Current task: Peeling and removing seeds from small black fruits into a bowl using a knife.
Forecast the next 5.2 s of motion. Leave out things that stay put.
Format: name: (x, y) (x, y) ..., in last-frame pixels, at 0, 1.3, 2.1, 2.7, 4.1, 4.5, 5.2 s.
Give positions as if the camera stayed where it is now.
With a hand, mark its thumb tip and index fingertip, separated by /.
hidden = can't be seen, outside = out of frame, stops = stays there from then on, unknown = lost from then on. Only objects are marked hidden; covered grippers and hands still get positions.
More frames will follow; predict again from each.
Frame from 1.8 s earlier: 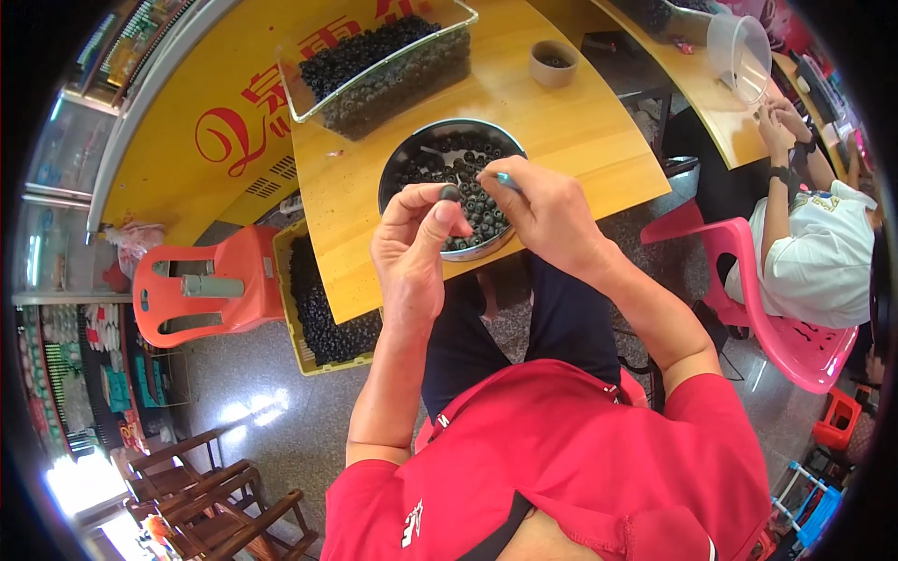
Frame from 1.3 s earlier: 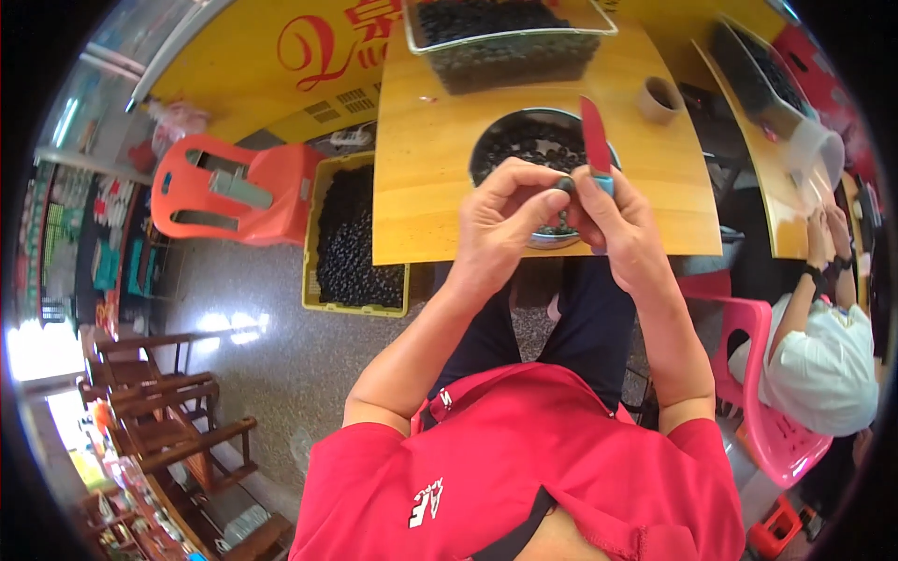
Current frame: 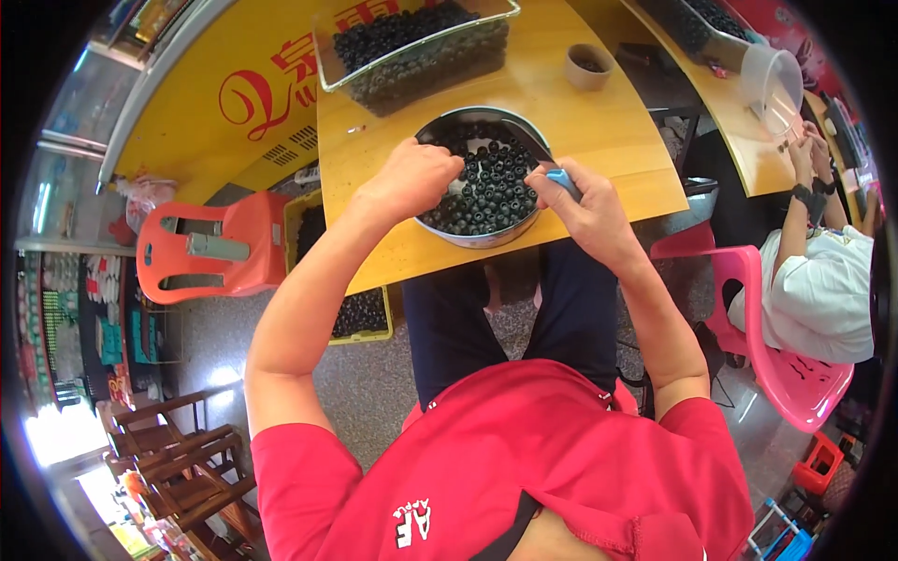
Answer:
knife with blue handle: (550, 165) (522, 159) (494, 188) (506, 160) (565, 153) (560, 165) (512, 157)
small black fruit: hidden (484, 184) (474, 178) (451, 191) hidden hidden hidden
left hand: (438, 187)/(439, 177) (489, 197)/(483, 180) (474, 193)/(467, 173) (454, 209)/(449, 190) (349, 212)/(346, 192) (465, 201)/(463, 190) (476, 193)/(468, 166)
right hand: (538, 181)/(536, 179) (504, 166)/(493, 188) (508, 192)/(505, 173) (509, 171)/(515, 161) (554, 161)/(543, 163) (549, 178)/(539, 176) (501, 168)/(489, 183)

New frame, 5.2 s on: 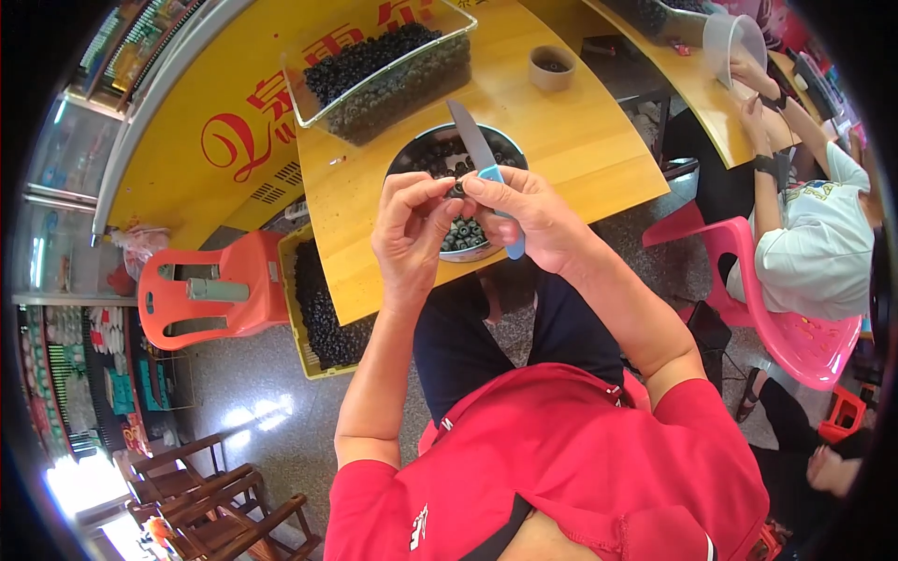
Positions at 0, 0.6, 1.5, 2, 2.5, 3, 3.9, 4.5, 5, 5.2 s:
knife with blue handle: (487, 168) (497, 165) (502, 167) (475, 204) (478, 199) (472, 179) (519, 152) (524, 158) (489, 163) (485, 168)
small black fruit: (459, 188) (461, 195) (463, 199) (454, 193) (448, 193) (445, 203) hidden hidden hidden hidden
left hand: (458, 207)/(447, 183) (464, 209)/(457, 190) (469, 212)/(464, 197) (454, 207)/(451, 191) (448, 206)/(445, 195) (445, 213)/(442, 199) (315, 286)/(303, 286) (453, 203)/(447, 194) (464, 199)/(463, 180) (463, 201)/(462, 179)
right hand: (478, 181)/(469, 196) (476, 183)/(467, 177) (476, 194)/(476, 194) (490, 208)/(487, 191) (492, 200)/(488, 184) (459, 203)/(467, 208) (517, 164)/(508, 160) (522, 171)/(513, 167) (473, 178)/(472, 186) (473, 180)/(474, 195)

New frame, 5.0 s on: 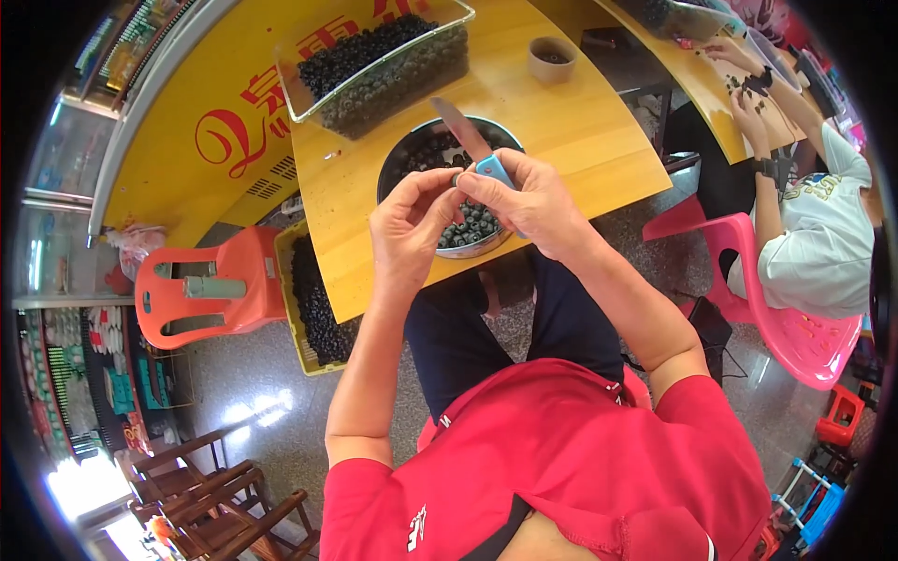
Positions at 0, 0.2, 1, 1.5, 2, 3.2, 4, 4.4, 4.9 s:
knife with blue handle: (485, 158) (482, 163) (469, 191) (472, 179) (486, 166) (538, 153) (528, 156) (498, 161) (499, 151)
small black fruit: (457, 180) (458, 184) (447, 191) (441, 197) (384, 200) hidden hidden hidden hidden
left hand: (461, 195)/(459, 175) (459, 197)/(457, 175) (449, 199)/(449, 184) (440, 208)/(440, 191) (384, 213)/(381, 196) (433, 204)/(429, 197) (431, 207)/(428, 197) (470, 195)/(470, 182) (466, 194)/(464, 183)
right hand: (469, 174)/(469, 182) (470, 176)/(470, 192) (489, 193)/(478, 173) (466, 198)/(468, 188) (471, 186)/(466, 199) (524, 164)/(517, 171) (513, 170)/(508, 180) (481, 179)/(482, 181) (479, 168)/(475, 178)

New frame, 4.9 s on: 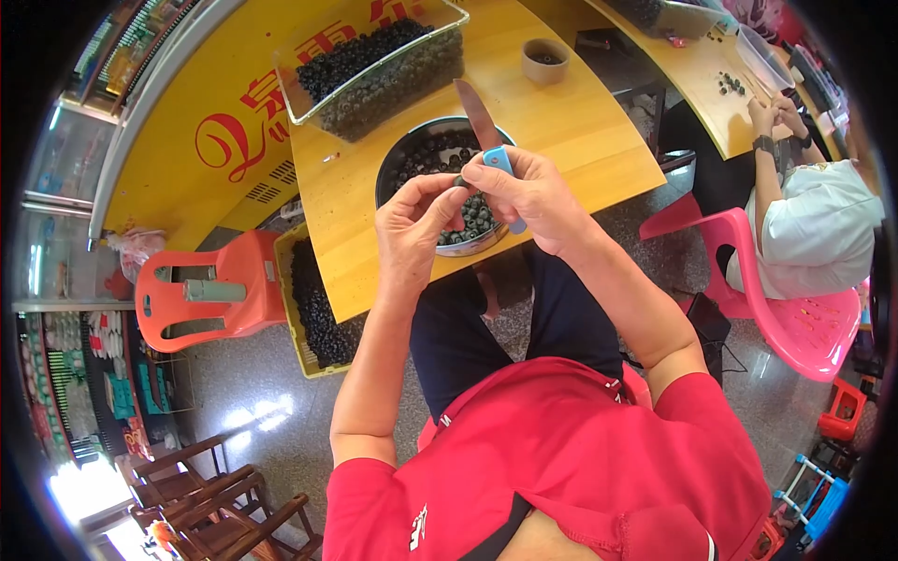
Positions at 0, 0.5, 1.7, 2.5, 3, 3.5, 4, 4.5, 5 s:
knife with blue handle: (492, 149) (473, 186) (471, 188) (477, 164) (520, 146) (516, 151) (490, 143) stops
small black fruit: (462, 181) (449, 182) (440, 184) (451, 201) hidden hidden hidden hidden hidden
left hand: (462, 192)/(459, 181) (448, 194)/(446, 184) (442, 194)/(440, 184) (448, 212)/(444, 196) (396, 157)/(406, 164) (452, 194)/(438, 188) (465, 184)/(456, 181) (463, 194)/(458, 174) (462, 184)/(455, 171)
right hand: (474, 166)/(470, 175) (485, 193)/(482, 177) (491, 189)/(476, 166) (457, 184)/(465, 204) (503, 154)/(499, 171) (500, 165)/(498, 177) (474, 167)/(460, 169) (467, 165)/(459, 165) (477, 160)/(468, 166)

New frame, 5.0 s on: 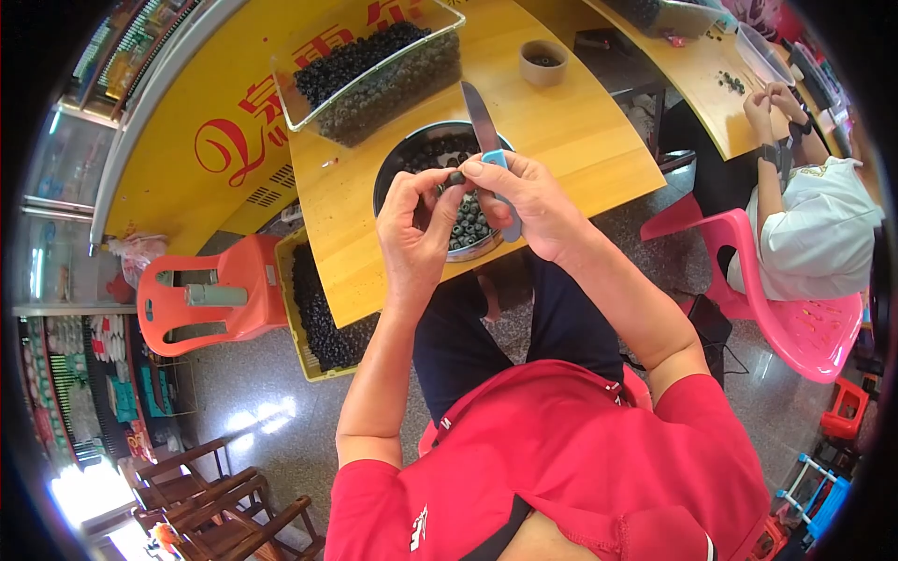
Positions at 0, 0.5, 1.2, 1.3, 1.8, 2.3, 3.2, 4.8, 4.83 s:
knife with blue handle: (491, 151) (493, 146) (472, 189) (471, 190) (479, 171) (476, 166) (530, 152) (509, 154) (509, 155)
small black fruit: (456, 178) (456, 185) (444, 181) (444, 181) (433, 203) (440, 201) hidden hidden hidden
left hand: (459, 189)/(452, 177) (455, 198)/(451, 187) (438, 194)/(441, 181) (439, 193)/(442, 183) (429, 208)/(429, 197) (440, 210)/(435, 193) (294, 319)/(303, 319) (458, 177)/(454, 168) (457, 178)/(454, 168)
right hand: (474, 165)/(465, 172) (471, 165)/(465, 177) (484, 196)/(484, 181) (485, 197)/(483, 180) (493, 178)/(489, 163) (457, 187)/(451, 199) (516, 164)/(510, 176) (481, 175)/(477, 170) (481, 176)/(476, 169)

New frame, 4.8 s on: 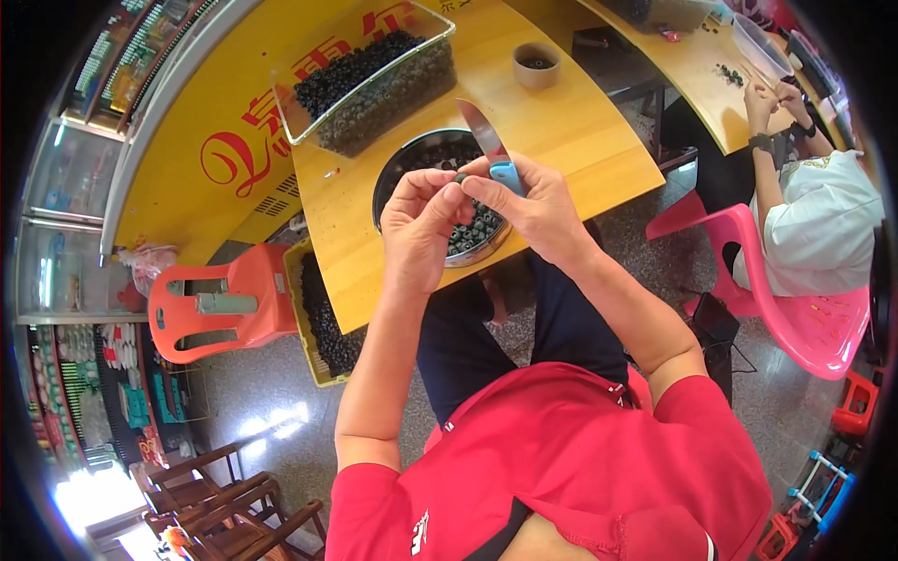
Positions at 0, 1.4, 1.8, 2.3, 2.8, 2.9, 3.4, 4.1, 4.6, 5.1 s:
knife with blue handle: (500, 161) (468, 200) (474, 176) (476, 177) (535, 158) (532, 164) (535, 162) (535, 165) (500, 172) (500, 168)
small black fruit: (460, 180) (439, 197) (437, 203) (428, 203) hidden hidden hidden hidden hidden hidden
left hand: (450, 186)/(446, 176) (441, 209)/(441, 197) (438, 213)/(438, 200) (422, 216)/(422, 200) (324, 324)/(322, 326) (331, 344)/(331, 346) (362, 241)/(364, 227) (455, 204)/(452, 194) (442, 186)/(453, 177) (465, 208)/(460, 183)
right hand: (472, 184)/(468, 177) (481, 203)/(475, 186) (464, 188)/(468, 183) (461, 188)/(461, 206) (519, 169)/(515, 179) (517, 173)/(513, 182) (518, 174)/(516, 183) (521, 177)/(516, 184) (474, 199)/(469, 173) (477, 193)/(474, 188)

